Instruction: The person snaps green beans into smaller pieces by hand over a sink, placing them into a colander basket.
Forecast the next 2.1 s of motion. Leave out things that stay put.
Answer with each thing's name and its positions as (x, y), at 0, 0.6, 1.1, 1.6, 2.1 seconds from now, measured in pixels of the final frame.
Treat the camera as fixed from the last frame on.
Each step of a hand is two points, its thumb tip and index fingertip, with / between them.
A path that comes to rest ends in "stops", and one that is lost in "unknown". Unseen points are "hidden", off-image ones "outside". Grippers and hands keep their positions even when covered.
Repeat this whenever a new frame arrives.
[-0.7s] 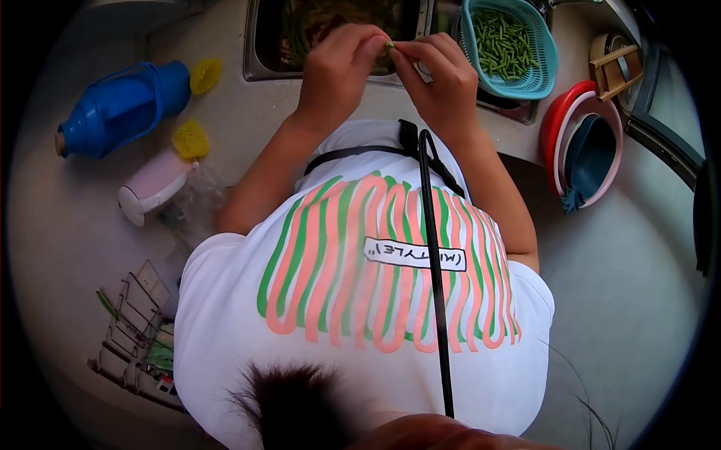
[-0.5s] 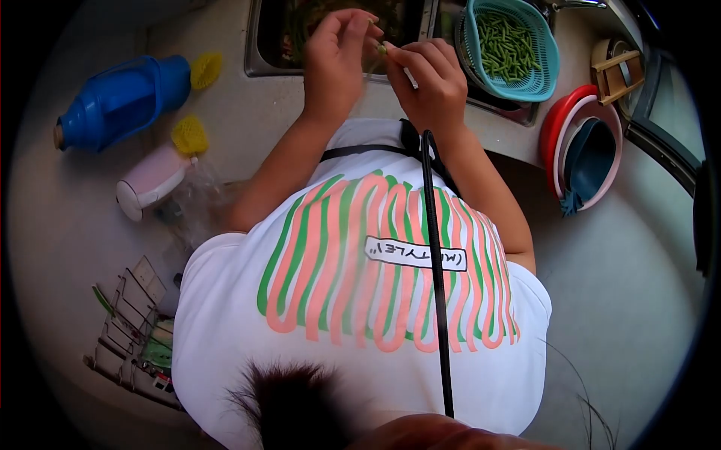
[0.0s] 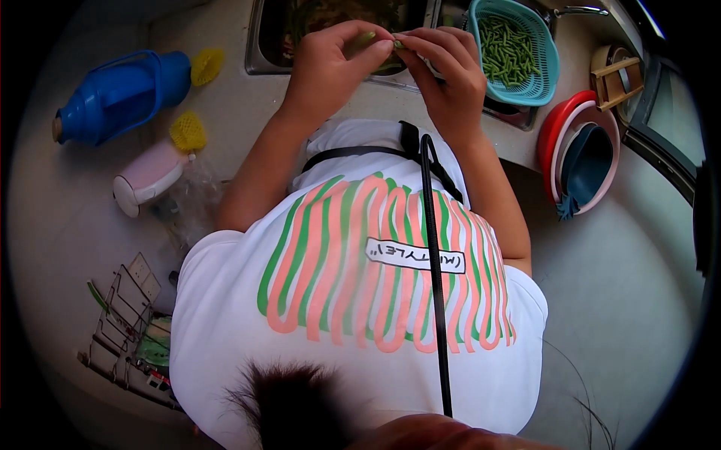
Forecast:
long green bean: (364, 38) (354, 42) (371, 46) (388, 52) (349, 74)
short green bean piece: (399, 45) (503, 37) hidden hidden hidden
left hand: (387, 46)/(386, 39) (377, 45)/(373, 33) (390, 66)/(389, 26) (373, 59)/(373, 47) (361, 26)/(371, 20)
right hand: (406, 50)/(404, 37) (495, 48)/(507, 39) (395, 64)/(389, 50) (405, 59)/(396, 49) (398, 57)/(394, 47)

